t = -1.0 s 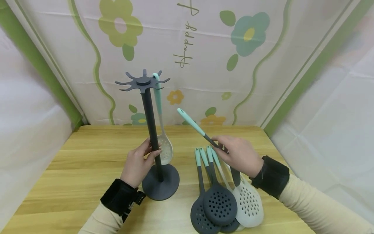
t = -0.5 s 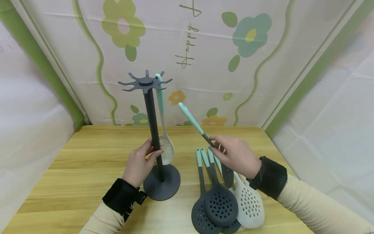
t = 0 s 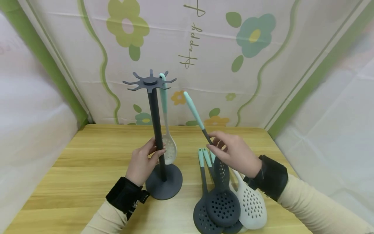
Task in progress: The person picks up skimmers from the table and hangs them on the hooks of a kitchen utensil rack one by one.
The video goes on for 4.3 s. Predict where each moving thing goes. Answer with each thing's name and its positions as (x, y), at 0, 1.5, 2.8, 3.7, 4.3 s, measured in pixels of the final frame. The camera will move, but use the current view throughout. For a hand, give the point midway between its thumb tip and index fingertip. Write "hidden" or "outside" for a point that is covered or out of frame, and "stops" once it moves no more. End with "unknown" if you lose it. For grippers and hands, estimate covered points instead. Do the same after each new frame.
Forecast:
dark gray skimmer with mint handle: (209, 139) (197, 128) (182, 129) (177, 126) (174, 125)
right hand: (207, 144) (195, 131) (180, 134) (175, 132) (172, 132)

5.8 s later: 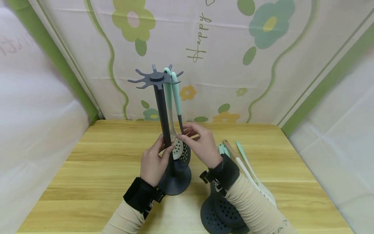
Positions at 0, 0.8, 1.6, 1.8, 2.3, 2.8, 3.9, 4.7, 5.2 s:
right hand: (179, 132) (196, 139) (219, 142) (224, 144) (232, 149) (238, 150) (247, 166) (243, 175) (243, 174)

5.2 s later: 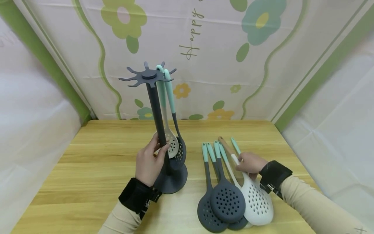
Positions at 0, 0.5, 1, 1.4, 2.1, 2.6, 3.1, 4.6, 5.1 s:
white skimmer with wooden handle: (237, 161) (237, 160) (240, 158) (241, 157) (241, 153) (241, 149) (241, 144) (236, 141) (234, 137)
dark gray utensil rack: (159, 124) (159, 124) (159, 125) (159, 125) (159, 124) (160, 124) (161, 124) (167, 124) (167, 124)
left hand: (167, 141) (166, 142) (162, 135) (165, 135) (165, 137) (165, 136) (167, 136) (172, 135) (172, 135)
right hand: (239, 170) (239, 170) (242, 167) (243, 165) (243, 160) (242, 154) (242, 150) (236, 145) (234, 141)

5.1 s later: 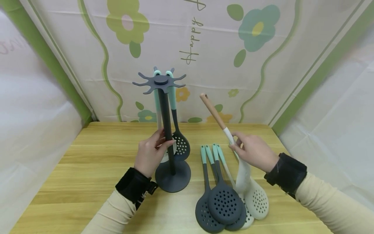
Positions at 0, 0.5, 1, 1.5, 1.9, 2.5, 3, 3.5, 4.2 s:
white skimmer with wooden handle: (231, 138) (227, 135) (225, 132) (222, 133) (221, 133) (220, 131) (217, 129) (210, 128) (207, 127)
right hand: (231, 143) (227, 138) (224, 136) (220, 138) (219, 138) (218, 137) (215, 134) (208, 134) (205, 134)

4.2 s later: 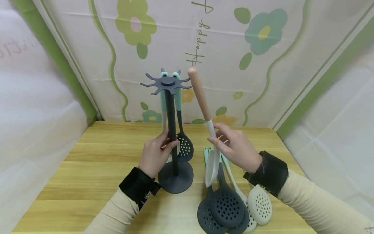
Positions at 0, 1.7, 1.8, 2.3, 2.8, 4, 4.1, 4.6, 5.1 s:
white skimmer with wooden handle: (212, 129) (197, 129) (197, 129) (196, 128) (192, 127) stops
right hand: (210, 135) (195, 133) (194, 133) (192, 131) (189, 131) (188, 130) (188, 131) (193, 136) (205, 139)

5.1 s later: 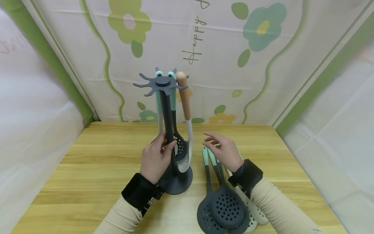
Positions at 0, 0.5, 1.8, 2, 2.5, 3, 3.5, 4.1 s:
white skimmer with mint handle: (242, 166) (242, 166) (242, 166) (242, 166) (242, 166) (242, 166) (242, 166) (249, 173)
right hand: (203, 139) (209, 141) (226, 153) (228, 155) (232, 160) (237, 161) (241, 163) (245, 166)

